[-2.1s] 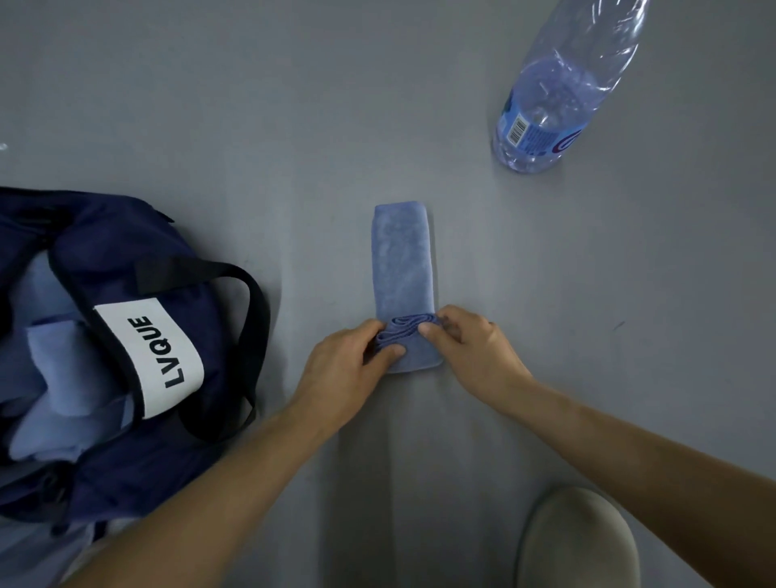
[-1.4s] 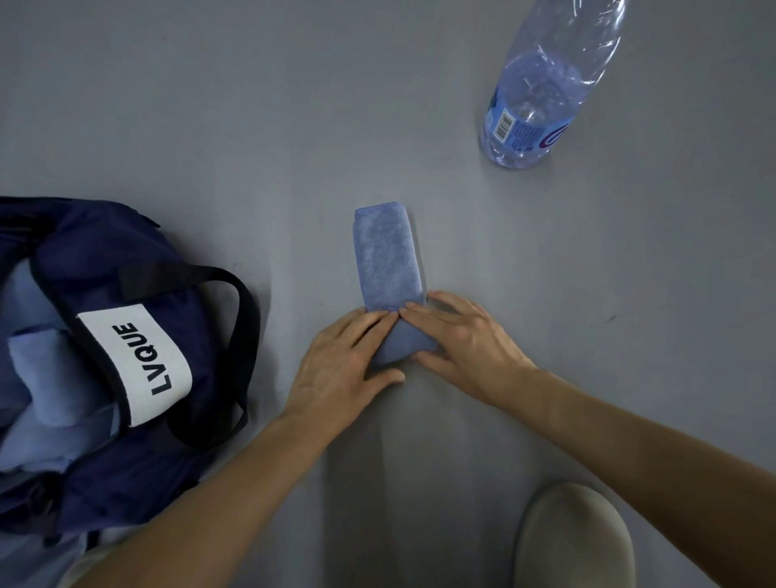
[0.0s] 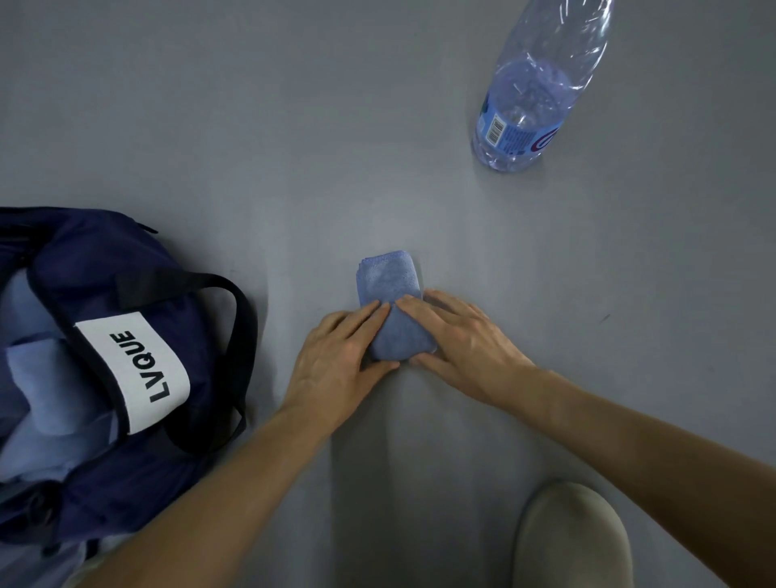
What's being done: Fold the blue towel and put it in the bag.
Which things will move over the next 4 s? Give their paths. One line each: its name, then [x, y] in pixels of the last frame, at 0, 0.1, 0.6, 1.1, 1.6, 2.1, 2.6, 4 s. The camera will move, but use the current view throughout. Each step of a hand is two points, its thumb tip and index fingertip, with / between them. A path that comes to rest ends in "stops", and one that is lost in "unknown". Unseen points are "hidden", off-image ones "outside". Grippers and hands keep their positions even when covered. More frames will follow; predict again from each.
blue towel: [394, 304] [394, 308] [394, 320] [383, 307] [56, 297] outside outside hidden
left hand: [394, 359]/[381, 303] [398, 358]/[390, 311] [387, 326]/[374, 325] [378, 306]/[351, 291] [41, 267]/[40, 182] outside outside outside
right hand: [414, 351]/[406, 302] [412, 355]/[405, 306] [397, 347]/[397, 307] [375, 318]/[393, 289] [22, 313]/[84, 276] outside outside outside/[5, 429]

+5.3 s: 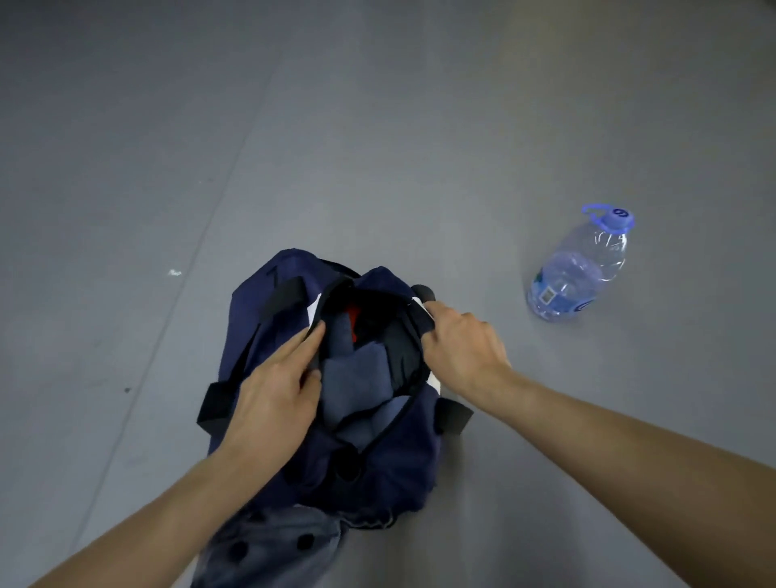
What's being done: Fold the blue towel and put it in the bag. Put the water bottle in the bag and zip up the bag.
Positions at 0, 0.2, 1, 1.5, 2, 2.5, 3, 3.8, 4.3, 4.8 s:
navy duffel bag: [333, 386] [392, 369] [425, 367] [425, 367] [425, 367] [425, 367] [425, 367] [425, 367] [425, 367] [433, 348]
clear plastic water bottle with blue cap: [581, 267] [581, 267] [581, 267] [588, 260] [637, 262] outside hidden outside outside [558, 581]
left hand: [312, 370]/[321, 315] [387, 338]/[401, 280] [475, 363]/[472, 313] [580, 258]/[592, 226] [541, 252]/[574, 213] unknown
right hand: [441, 330]/[432, 319] [494, 305]/[483, 290] [515, 329]/[506, 320] [579, 257]/[616, 231] [642, 272]/[693, 220] unknown

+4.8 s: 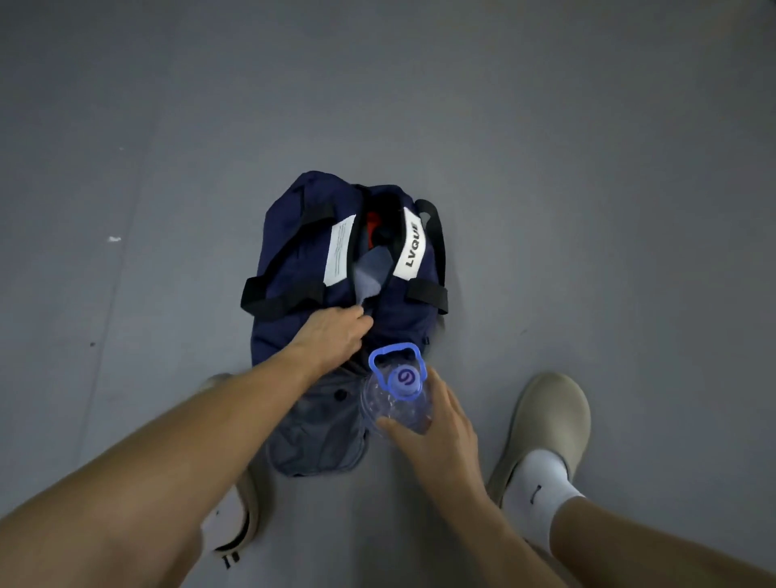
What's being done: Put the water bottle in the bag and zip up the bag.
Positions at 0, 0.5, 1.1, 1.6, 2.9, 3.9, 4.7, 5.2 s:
navy duffel bag: [349, 273] [328, 258] [305, 249] [305, 254] [309, 250] [312, 239] [308, 240] [325, 301]
clear plastic water bottle with blue cap: [395, 393] [292, 359] [289, 327] [280, 331] [303, 312] [288, 302] [288, 302] hidden
left hand: [352, 334]/[355, 329] [309, 295]/[305, 285] [280, 300]/[256, 302] [267, 307]/[266, 271] [273, 294]/[282, 253] [277, 274]/[275, 262] [275, 268]/[274, 267] [295, 365]/[296, 353]
right hand: [380, 410]/[403, 385] [277, 377]/[316, 332] [276, 336]/[314, 310] [278, 375]/[291, 321] [302, 381]/[300, 322] [340, 252]/[337, 246] [334, 282]/[341, 292] [366, 384]/[375, 382]

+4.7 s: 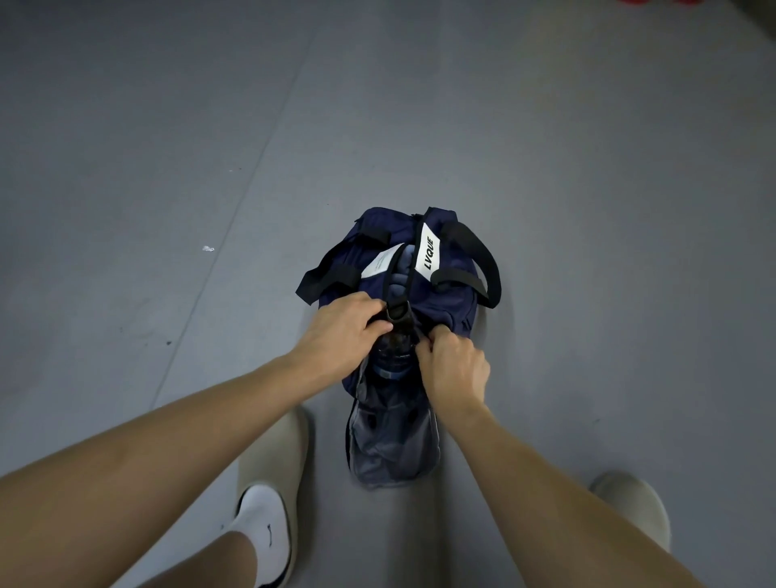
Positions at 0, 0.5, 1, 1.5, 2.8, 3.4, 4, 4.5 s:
navy duffel bag: [400, 289] [416, 360] [443, 483] [469, 524] [429, 449] [431, 443] stops
left hand: [389, 316]/[385, 314] [402, 418]/[402, 406] outside/[448, 578] [455, 402]/[469, 351] [423, 320]/[438, 314] [434, 325]/[450, 324] [427, 331]/[451, 312] [452, 330]/[453, 306]
right hand: [433, 337]/[436, 348] [460, 451]/[466, 450] outside [556, 391]/[526, 357] [461, 336]/[460, 318] [467, 323]/[464, 324] [472, 339]/[469, 340] [470, 355]/[468, 355]

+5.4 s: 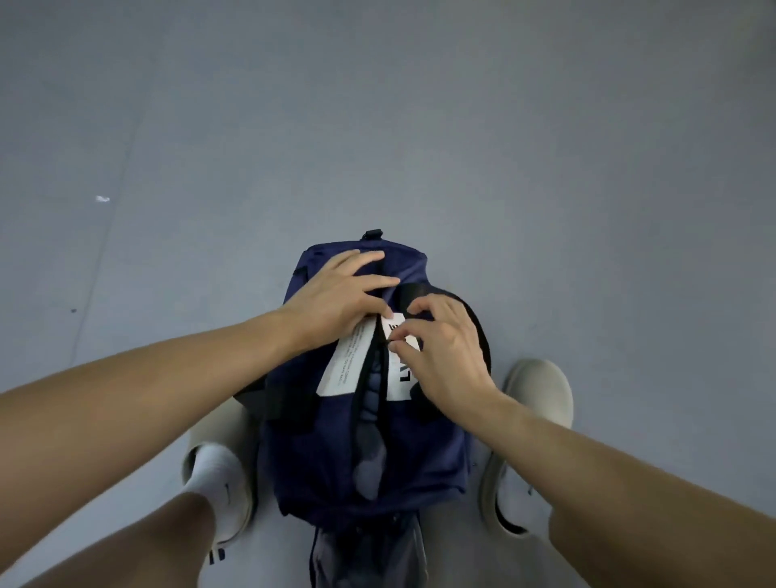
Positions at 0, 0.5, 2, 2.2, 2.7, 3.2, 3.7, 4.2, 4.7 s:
navy duffel bag: [367, 382] [362, 394] [369, 360] [370, 364] [371, 386] [377, 380] [376, 358] stops
left hand: [360, 303]/[387, 314] [357, 384]/[361, 355] [328, 584]/[344, 531] outside/[352, 544] outside/[379, 554] [354, 553]/[404, 490] [379, 516]/[408, 461] [390, 512]/[435, 460] [399, 513]/[428, 444]
right hand: [393, 343]/[392, 342] [389, 427]/[385, 423] outside/[405, 571] outside/[403, 568] outside/[408, 536] [413, 543]/[419, 485] [401, 503]/[416, 504] [415, 492]/[412, 488] [419, 498]/[415, 502]

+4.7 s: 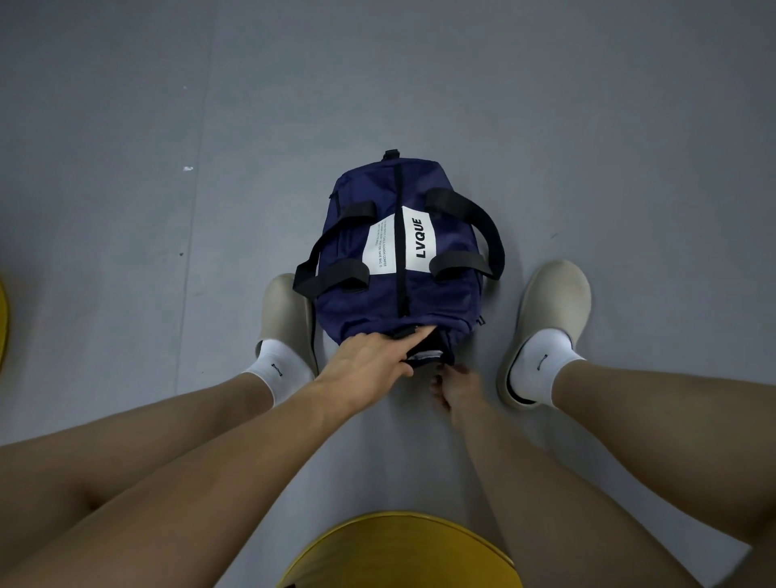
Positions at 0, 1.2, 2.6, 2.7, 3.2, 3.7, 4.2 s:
navy duffel bag: [398, 255] [412, 262] [404, 266] [403, 267] [403, 265] [396, 272] [382, 274]
left hand: [411, 360]/[430, 309] [441, 343]/[446, 331] [397, 354]/[402, 355] [405, 357]/[410, 355] [380, 355]/[388, 355] [350, 372]/[358, 377] [339, 367]/[349, 373]
right hand: [440, 371]/[435, 372] [449, 347]/[438, 353] [430, 360]/[434, 339] [424, 365]/[428, 344] [437, 349]/[440, 343] [418, 362]/[428, 357] [373, 356]/[373, 345]

